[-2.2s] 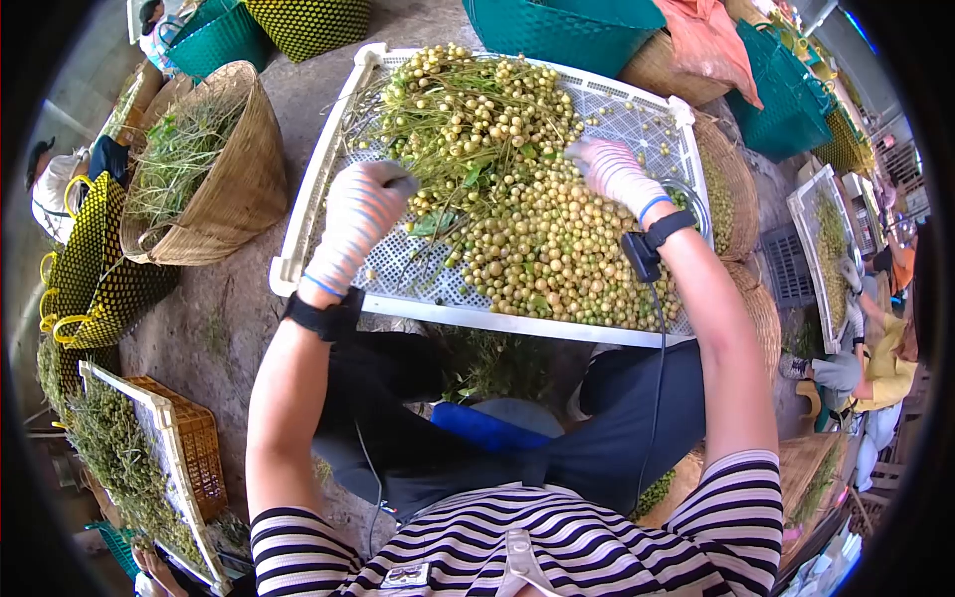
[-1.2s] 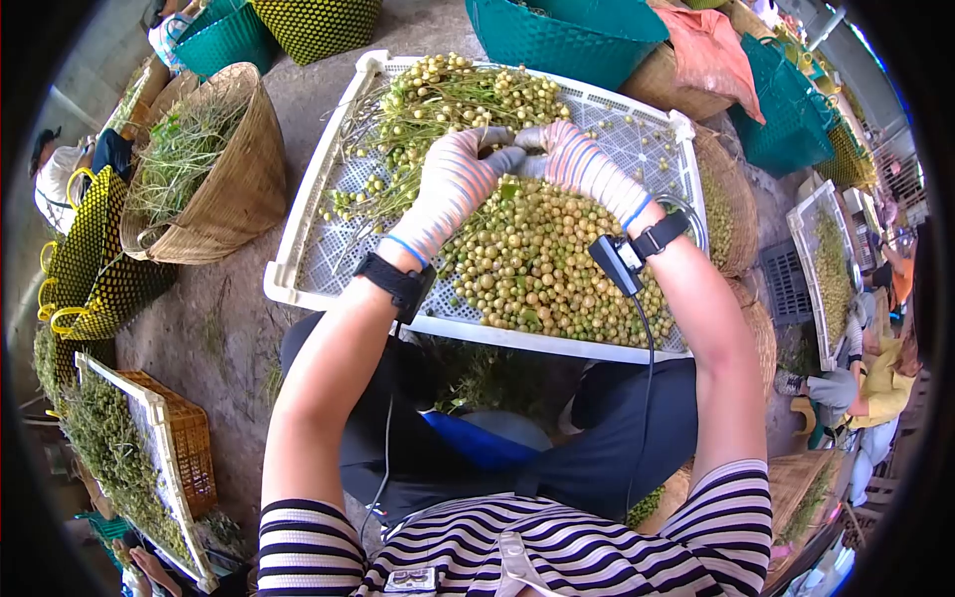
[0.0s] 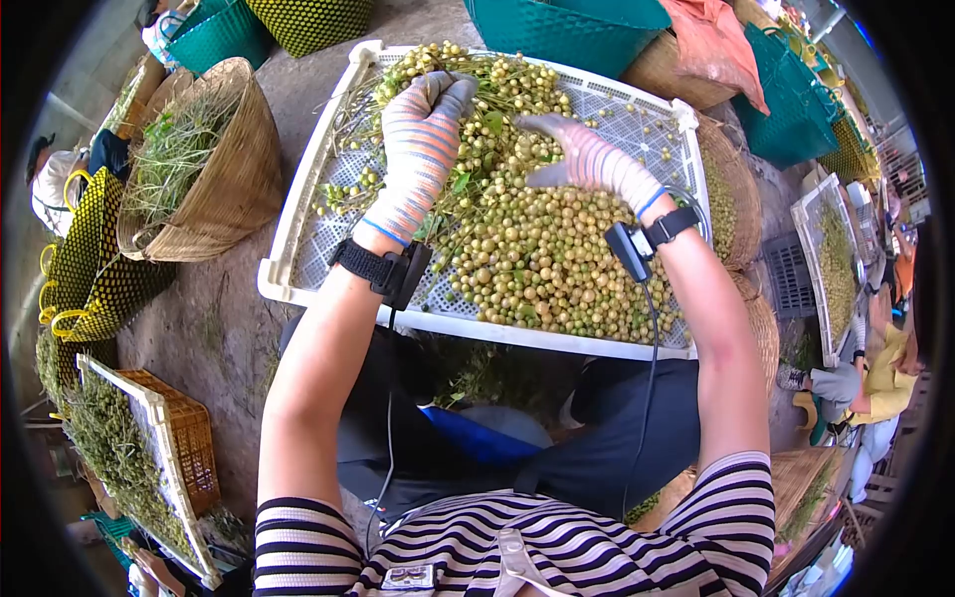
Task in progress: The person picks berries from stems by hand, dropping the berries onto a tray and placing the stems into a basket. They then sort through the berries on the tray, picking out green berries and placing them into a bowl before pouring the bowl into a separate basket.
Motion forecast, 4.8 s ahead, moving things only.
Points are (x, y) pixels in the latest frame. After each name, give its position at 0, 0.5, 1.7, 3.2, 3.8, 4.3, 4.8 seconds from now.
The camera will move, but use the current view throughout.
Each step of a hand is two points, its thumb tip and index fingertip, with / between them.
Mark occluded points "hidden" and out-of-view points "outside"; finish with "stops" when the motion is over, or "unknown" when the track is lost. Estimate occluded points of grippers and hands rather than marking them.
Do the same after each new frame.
bunch of green berry stems: (466, 107) (451, 115) (339, 124) (460, 113) (430, 89) (416, 91) (452, 119)
left hand: (470, 89)/(472, 86) (455, 94)/(460, 87) (335, 95)/(342, 91) (498, 120)/(499, 133) (440, 76)/(450, 85) (414, 72)/(425, 80) (488, 117)/(491, 127)
right hand: (527, 172)/(523, 134) (502, 179)/(509, 179) (508, 161)/(498, 160) (491, 152)/(475, 148) (544, 191)/(534, 186) (545, 165)/(525, 120) (522, 161)/(506, 173)

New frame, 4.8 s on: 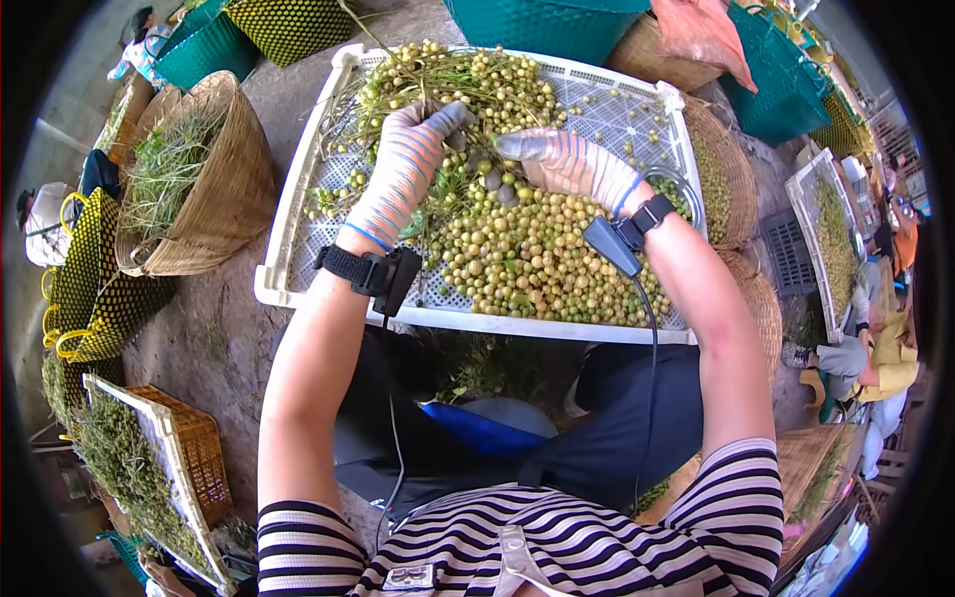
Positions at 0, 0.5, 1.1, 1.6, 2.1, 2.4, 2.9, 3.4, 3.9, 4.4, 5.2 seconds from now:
bunch of green berry stems: (427, 113) (427, 108) (429, 108) (442, 117) (441, 120) (438, 115) (410, 109) (422, 115) (420, 111) (363, 132) (305, 140)
left hand: (463, 109)/(468, 118) (465, 110)/(469, 119) (463, 104)/(473, 117) (470, 113)/(481, 126) (474, 117)/(481, 128) (470, 116)/(478, 128) (440, 100)/(449, 113) (452, 109)/(460, 121) (446, 107)/(453, 117) (390, 122)/(395, 127) (331, 123)/(334, 121)
right hand: (500, 150)/(486, 163) (530, 170)/(516, 144) (531, 129)/(511, 120) (488, 164)/(466, 172) (496, 182)/(484, 195) (502, 187)/(491, 202) (523, 189)/(496, 195) (504, 192)/(497, 197) (513, 181)/(506, 195) (635, 177)/(630, 168) (463, 161)/(463, 151)

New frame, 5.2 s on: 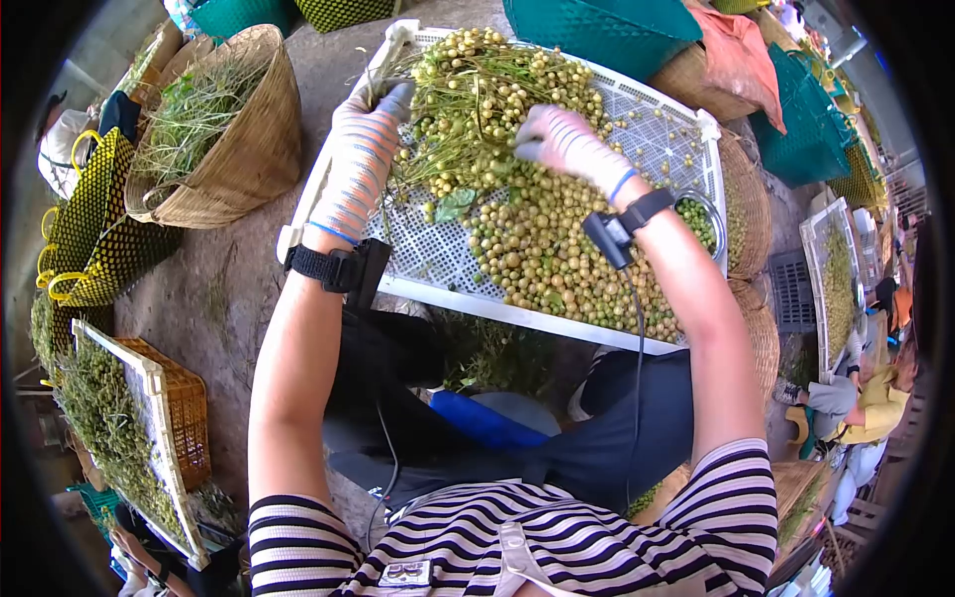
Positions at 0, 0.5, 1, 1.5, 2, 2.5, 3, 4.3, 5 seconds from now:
bunch of green berry stems: (376, 99) (405, 95) (423, 84) (523, 90) (534, 100) (531, 89) (539, 98) (518, 93) (484, 96)
long leafy berry sprig: (489, 125) (550, 108) (567, 102) (532, 116) (523, 109) (519, 113) hidden hidden hidden
left hand: (408, 87)/(409, 86) (540, 105)/(512, 75) (452, 79)/(413, 59) (557, 97)/(552, 90) (550, 112)/(537, 121) (551, 100)/(547, 95) (548, 101)/(544, 109) (517, 84)/(526, 99) (486, 87)/(495, 100)
right hand: (522, 152)/(522, 143) (554, 120)/(551, 112) (568, 108)/(573, 110) (541, 124)/(534, 111) (543, 99)/(541, 62) (533, 127)/(530, 111) (570, 136)/(546, 125) (614, 165)/(603, 166) (586, 181)/(603, 167)

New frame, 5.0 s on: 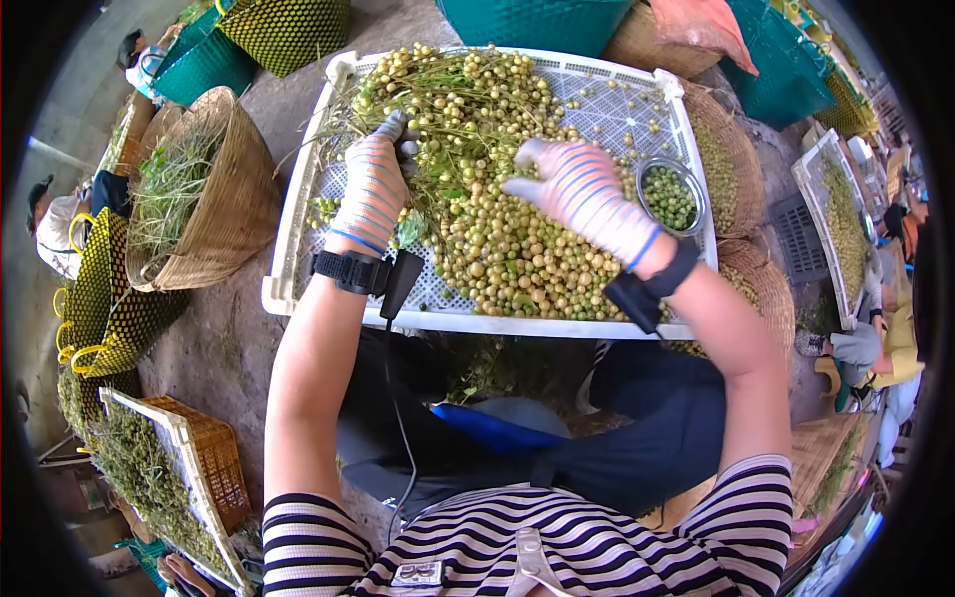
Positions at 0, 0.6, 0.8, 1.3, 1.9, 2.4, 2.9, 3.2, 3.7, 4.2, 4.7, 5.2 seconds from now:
bunch of green berry stems: (382, 128) (393, 136) (392, 136) (404, 141) (402, 140) (401, 142) (408, 144) (414, 147) (413, 149) (413, 152) (411, 156) (427, 153)
left hand: (397, 113)/(410, 123) (407, 122)/(420, 131) (415, 122)/(426, 133) (420, 131)/(436, 140) (420, 130)/(434, 136) (420, 129)/(434, 138) (429, 133)/(442, 142) (430, 136)/(444, 146) (424, 138)/(438, 146) (426, 142)/(439, 152) (433, 144)/(444, 156) (455, 148)/(457, 155)
right hand: (513, 180)/(532, 161) (494, 182)/(489, 205) (493, 181)/(488, 200) (493, 182)/(490, 195) (494, 196)/(480, 219) (507, 189)/(486, 204) (523, 188)/(506, 184) (482, 225)/(467, 202) (477, 190)/(479, 173) (462, 192)/(454, 183) (479, 174)/(470, 181) (489, 175)/(476, 188)

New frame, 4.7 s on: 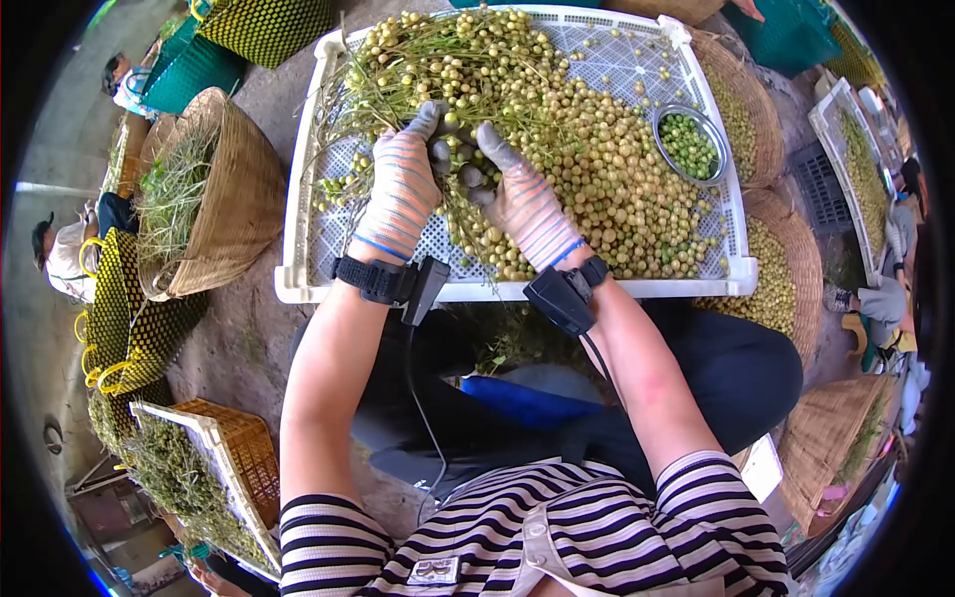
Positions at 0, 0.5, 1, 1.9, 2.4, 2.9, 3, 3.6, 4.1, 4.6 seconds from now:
bunch of green berry stems: (409, 122) (424, 117) (415, 110) (454, 122) (447, 121) (422, 115) (421, 117) (422, 116) (433, 114) (416, 112)
left hand: (431, 107)/(444, 119) (455, 108)/(458, 116) (443, 100)/(447, 105) (499, 140)/(492, 140) (493, 141)/(489, 146) (456, 125)/(460, 129) (455, 126)/(459, 128) (454, 126)/(458, 127) (467, 126)/(471, 131) (454, 119)/(458, 123)
right hand: (484, 133)/(475, 142) (495, 133)/(482, 149) (522, 169)/(512, 180) (509, 171)/(508, 153) (533, 180)/(531, 189) (523, 181)/(522, 185) (511, 188)/(519, 192) (527, 150)/(514, 153) (517, 166)/(505, 163) (543, 161)/(528, 171)

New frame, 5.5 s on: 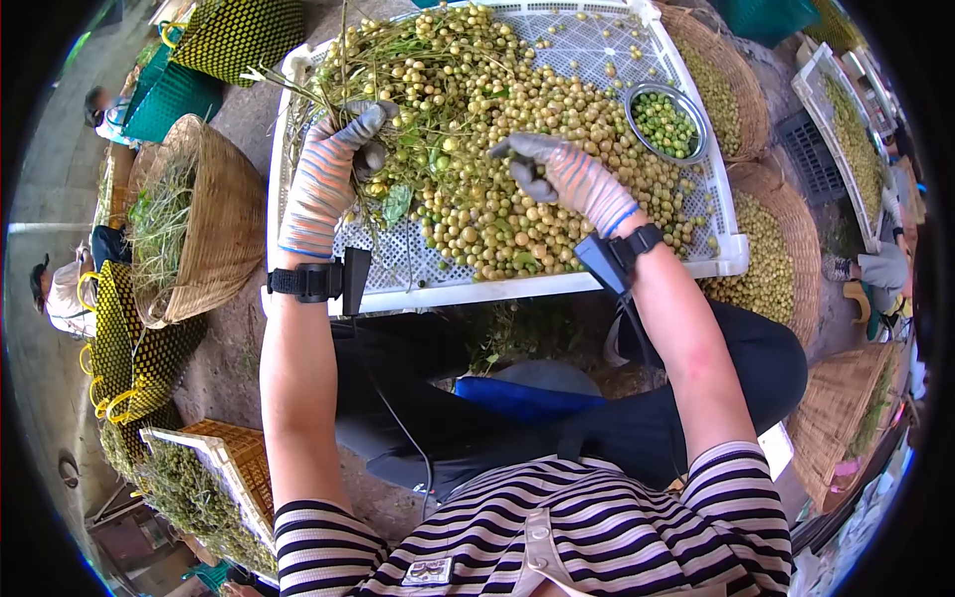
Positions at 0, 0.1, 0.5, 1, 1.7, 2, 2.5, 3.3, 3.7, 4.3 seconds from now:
bunch of green berry stems: (343, 119) (347, 117) (333, 119) (363, 121) (360, 126) (372, 124) (373, 125) (379, 124) (373, 123) (361, 124)
left hand: (378, 111)/(386, 112) (381, 110)/(388, 110) (371, 107)/(376, 108) (397, 109)/(395, 114) (397, 111)/(395, 116) (410, 111)/(409, 116) (412, 110)/(412, 113) (417, 110)/(417, 113) (414, 110)/(414, 113) (397, 105)/(395, 109)
right hand: (517, 135)/(499, 157) (503, 142)/(491, 169) (551, 118)/(537, 133) (480, 147)/(478, 163) (496, 151)/(488, 164) (477, 139)/(492, 156) (491, 141)/(490, 155) (497, 143)/(503, 153) (503, 144)/(507, 171) (511, 153)/(514, 163)

